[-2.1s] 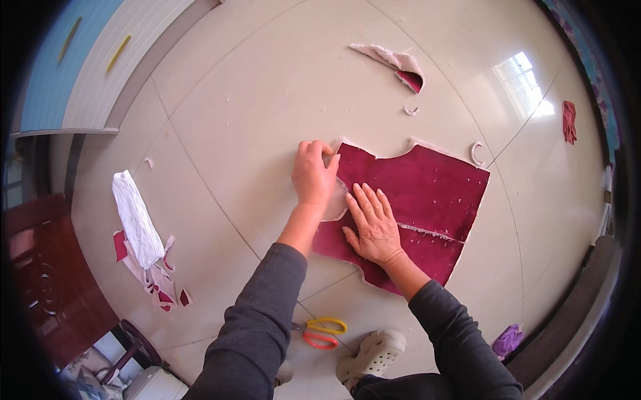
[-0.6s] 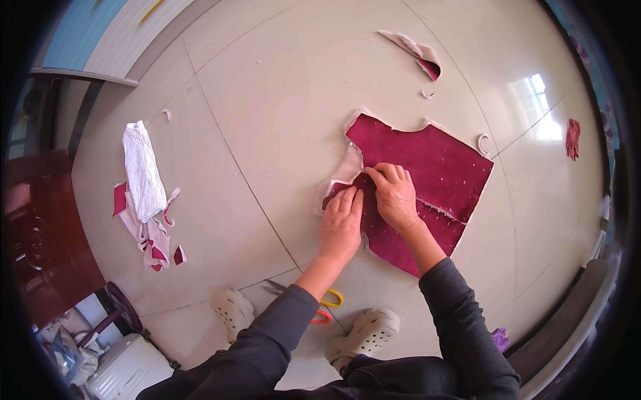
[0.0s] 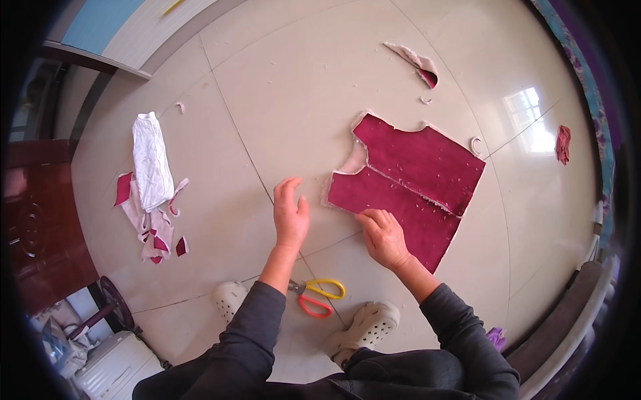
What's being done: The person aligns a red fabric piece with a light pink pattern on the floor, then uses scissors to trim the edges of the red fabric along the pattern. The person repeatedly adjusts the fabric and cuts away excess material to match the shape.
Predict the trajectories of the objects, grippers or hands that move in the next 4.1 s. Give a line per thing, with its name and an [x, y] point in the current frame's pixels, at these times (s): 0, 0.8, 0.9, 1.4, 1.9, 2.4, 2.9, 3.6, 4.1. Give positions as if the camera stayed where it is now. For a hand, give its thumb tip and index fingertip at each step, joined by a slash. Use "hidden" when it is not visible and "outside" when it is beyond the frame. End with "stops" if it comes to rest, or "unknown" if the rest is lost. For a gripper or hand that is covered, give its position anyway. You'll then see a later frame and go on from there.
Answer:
scissors with orange and yellow handles: [309, 293] [309, 293] [309, 293] [311, 291] [317, 318] [323, 325] stops
left hand: [302, 200]/[299, 183] [339, 237]/[343, 226] [338, 245]/[343, 236] [337, 246]/[342, 241] [344, 220]/[346, 197] [341, 214]/[341, 194] [342, 199]/[342, 193] [341, 195]/[343, 179] [315, 178]/[320, 169]
right hand: [368, 232]/[359, 217] [332, 300]/[327, 290] [327, 296]/[321, 285] [319, 296]/[310, 278] [318, 320]/[318, 299] [327, 328]/[325, 308] stops

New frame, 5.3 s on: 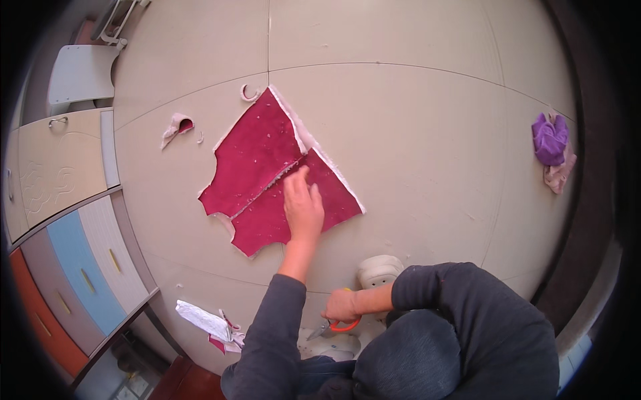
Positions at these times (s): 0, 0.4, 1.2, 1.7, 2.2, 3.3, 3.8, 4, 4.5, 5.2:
scissors with orange and yellow handles: [330, 325] [322, 331] [327, 295] [304, 286] [274, 282] [288, 285] [293, 286] [293, 287] [298, 276] [270, 233]
left hand: [318, 190]/[310, 172] [305, 180]/[308, 151] [227, 228]/[230, 220] [213, 184]/[214, 181] [215, 182]/[211, 181] [208, 211]/[205, 205] [225, 223]/[228, 215] [229, 221]/[234, 212] [244, 211]/[249, 205] [245, 218]/[246, 210]
right hand: [343, 317]/[333, 314] [332, 323]/[326, 322] [331, 304]/[330, 291] [306, 294]/[305, 280] [271, 293]/[274, 278] [280, 294]/[287, 282] [285, 296]/[295, 281] [285, 296]/[294, 283] [288, 290]/[304, 274] [265, 240]/[272, 242]

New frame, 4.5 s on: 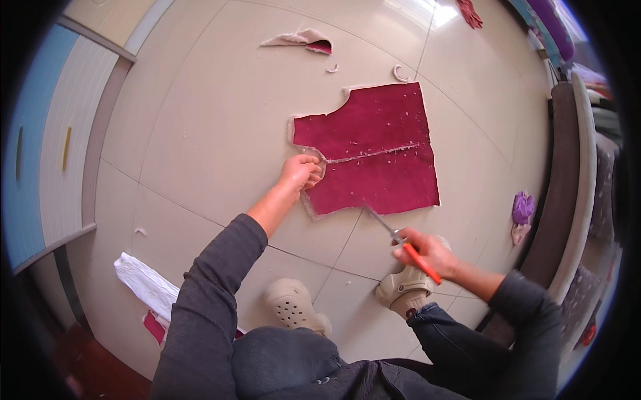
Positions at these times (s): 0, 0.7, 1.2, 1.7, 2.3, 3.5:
scissors with orange and yellow handles: [401, 242] [368, 195] [367, 192] [369, 196] [345, 273] [348, 270]
left hand: [315, 164]/[319, 161] [305, 174]/[308, 165] [288, 159]/[288, 149] [283, 188]/[283, 180] [480, 326]/[482, 317] [476, 291]/[496, 285]
right hand: [392, 254]/[394, 243] [365, 199]/[358, 206] [364, 195]/[356, 202] [367, 200]/[360, 206] [349, 284]/[342, 270] [348, 282]/[342, 266]

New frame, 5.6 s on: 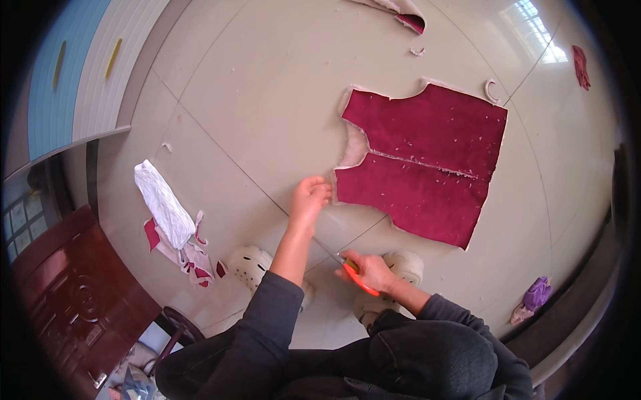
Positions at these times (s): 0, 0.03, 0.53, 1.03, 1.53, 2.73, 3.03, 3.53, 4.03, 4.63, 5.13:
red fleece-lined vest fabric: [424, 163] [424, 163] [424, 163] [423, 162] [433, 133] [445, 123] stops
scissors with orange and yellow handles: [345, 264] [344, 263] [345, 263] [455, 224] [486, 152] [426, 200] [449, 184] [444, 234] [402, 266] [395, 256] [396, 264]
left hand: [322, 186]/[324, 179] [324, 187]/[326, 181] [342, 178]/[333, 175] [341, 178]/[332, 173] [388, 203]/[376, 194] [393, 208]/[394, 200] [393, 202]/[396, 201] [394, 198]/[393, 200] [399, 200]/[394, 203] [394, 198]/[394, 204] [394, 184]/[398, 197]
right hand: [338, 274]/[342, 256] [339, 275]/[342, 256] [339, 274]/[342, 258] [447, 223]/[444, 220] [475, 152]/[486, 151] [421, 207]/[432, 192] [442, 192]/[452, 178] [439, 237]/[430, 234] [406, 266]/[385, 270] [399, 253]/[377, 258] [399, 264]/[379, 271]

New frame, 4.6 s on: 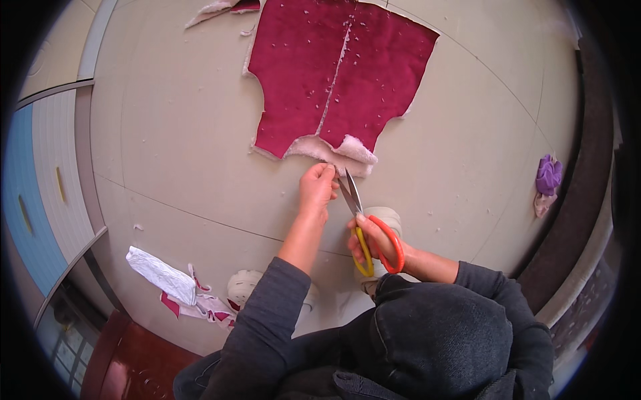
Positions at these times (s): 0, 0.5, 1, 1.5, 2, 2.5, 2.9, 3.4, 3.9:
scissors with orange and yellow handles: [361, 219] [364, 226] [360, 213] [353, 202] [353, 201] [351, 198] stops
left hand: [331, 165]/[336, 170] [322, 153]/[336, 161] [337, 164]/[337, 168] [337, 166]/[335, 171] [335, 166]/[334, 169] stops
right hand: [359, 215]/[347, 228] [364, 226]/[353, 240] [357, 211]/[349, 225] [346, 204]/[342, 213] [345, 201]/[343, 211] [343, 198]/[345, 208] [343, 197]/[344, 207] [344, 196]/[339, 204] [339, 197]/[346, 205]

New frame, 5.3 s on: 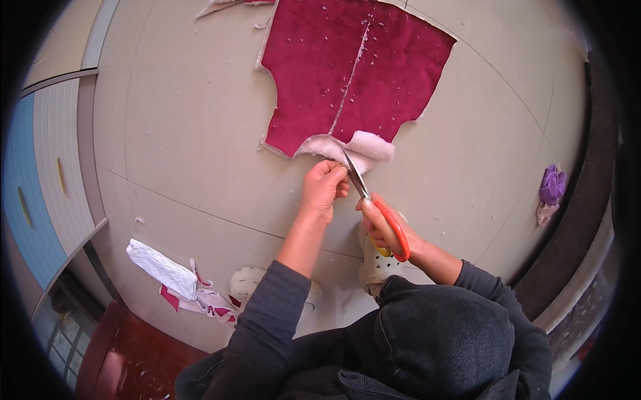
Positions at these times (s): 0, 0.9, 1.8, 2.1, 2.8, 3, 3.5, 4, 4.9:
red fleece-lined vest fabric: [354, 74] [353, 74] [353, 75] [352, 75] [350, 73] [347, 72] [348, 69] [345, 74] [337, 76]
scissors with orange and yellow handles: [369, 202] [366, 202] [366, 187] [368, 189] [374, 180] [376, 174] [375, 163] [367, 153] [363, 147]
left hand: [345, 167]/[342, 169] [341, 164]/[340, 168] [343, 165]/[342, 167] [342, 167]/[342, 170] [348, 171]/[348, 173] [350, 173]/[351, 174] [355, 172]/[356, 173] [357, 173]/[358, 173] [330, 155]/[332, 155]
right hand: [364, 201]/[359, 212] [362, 199]/[362, 216] [365, 185]/[358, 203] [364, 187]/[365, 205] [362, 182]/[378, 190] [364, 179]/[380, 183] [366, 174]/[384, 171] [360, 166]/[377, 157] [369, 160]/[367, 154]

